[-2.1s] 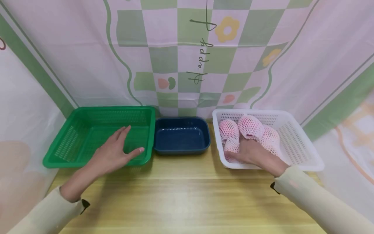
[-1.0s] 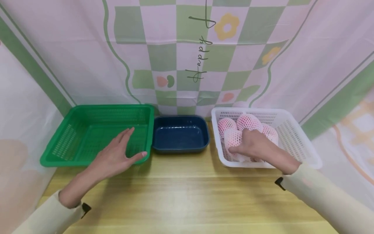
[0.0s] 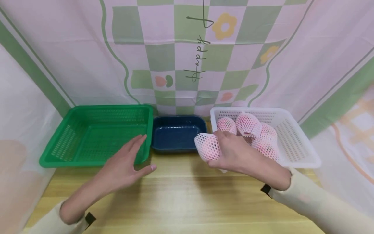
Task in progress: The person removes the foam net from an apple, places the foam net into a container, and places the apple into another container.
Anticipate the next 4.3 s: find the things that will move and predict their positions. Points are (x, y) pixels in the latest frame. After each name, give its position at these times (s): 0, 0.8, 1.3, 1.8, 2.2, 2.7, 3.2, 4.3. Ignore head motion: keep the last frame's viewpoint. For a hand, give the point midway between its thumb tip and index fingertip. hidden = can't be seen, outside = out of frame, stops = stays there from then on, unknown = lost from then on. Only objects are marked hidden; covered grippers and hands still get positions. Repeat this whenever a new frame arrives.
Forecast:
red apple: (210, 148) (191, 172) (187, 179) (185, 180) (184, 180) (183, 180) (183, 180) (176, 182)
white foam net: (208, 147) (190, 172) (185, 179) (183, 180) (182, 181) stops
left hand: (159, 148) (173, 168) (179, 177) (178, 177) (180, 176) (184, 179) (189, 179) (182, 181)
right hand: (220, 148) (202, 172) (197, 180) (195, 181) (194, 181) (193, 181) (191, 180) (195, 179)

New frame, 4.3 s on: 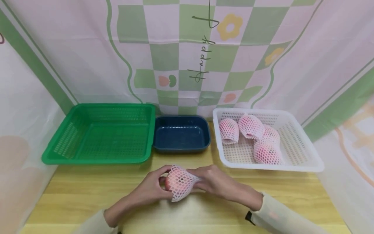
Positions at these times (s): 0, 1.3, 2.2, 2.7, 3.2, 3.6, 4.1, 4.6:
red apple: (177, 182) (161, 178) (139, 147) (126, 134) (116, 127) (105, 121) (94, 114) (86, 107)
white foam net: (182, 183) (187, 142) (187, 126) (192, 127) (195, 123) stops
left hand: (184, 182) (171, 178) (147, 146) (133, 132) (123, 123) (111, 117) (102, 110) (93, 101)
right hand: (196, 179) (205, 138) (201, 122) (205, 119) (215, 116) (227, 118) (256, 126) (276, 151)

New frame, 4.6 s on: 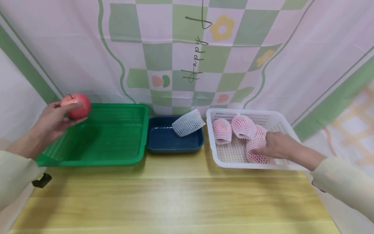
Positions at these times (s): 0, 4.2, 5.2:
red apple: (76, 107) hidden (83, 128)
red apple: (258, 151) (246, 139) (204, 157)
white foam net: (258, 151) (245, 138) (202, 156)
right hand: (268, 150) (255, 149) (215, 161)

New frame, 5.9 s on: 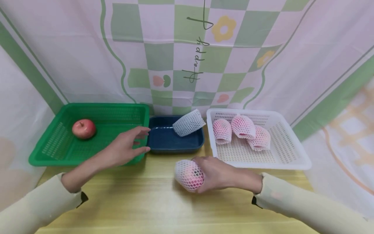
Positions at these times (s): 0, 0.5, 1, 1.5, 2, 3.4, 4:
red apple: (191, 175) (187, 181) (185, 183) (185, 184) (184, 183) (181, 182) (176, 180)
white foam net: (189, 175) (185, 180) (183, 183) (183, 183) (182, 183) stops
left hand: (158, 139) (173, 156) (177, 177) (181, 181) (186, 183) (185, 182) (182, 180)
right hand: (202, 178) (199, 182) (196, 185) (195, 187) (194, 189) (190, 184) (193, 179)

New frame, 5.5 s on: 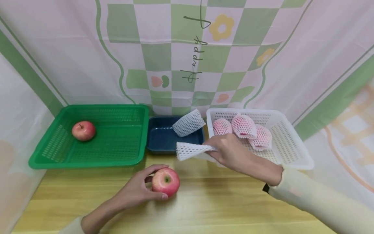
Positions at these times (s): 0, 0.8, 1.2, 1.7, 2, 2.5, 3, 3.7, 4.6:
red apple: (165, 182) (154, 161) (146, 149) (139, 138) (132, 131) (122, 123) (113, 116) (109, 115) (110, 124)
white foam net: (193, 151) (185, 137) (183, 139) (185, 140) (188, 140) stops
left hand: (176, 180) (164, 159) (155, 146) (148, 134) (140, 127) (130, 118) (120, 111) (114, 109) (117, 122)
right hand: (211, 150) (204, 136) (199, 135) (198, 133) (204, 128) (226, 116) (247, 121) (251, 127) (249, 130)

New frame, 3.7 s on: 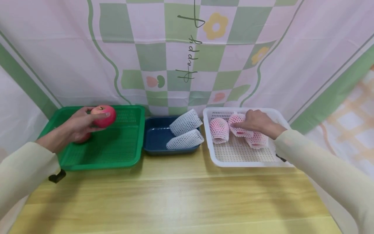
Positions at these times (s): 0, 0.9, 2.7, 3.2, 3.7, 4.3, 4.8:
red apple: (103, 116) (105, 125) hidden (103, 131) stops
apple in white foam net: (240, 125) (239, 125) (243, 121) (242, 119) (233, 117) (211, 133) (196, 153)
left hand: (110, 110) (113, 123) unknown
right hand: (247, 126) (245, 129) (251, 126) (249, 123) (239, 122) (219, 135) (206, 153)

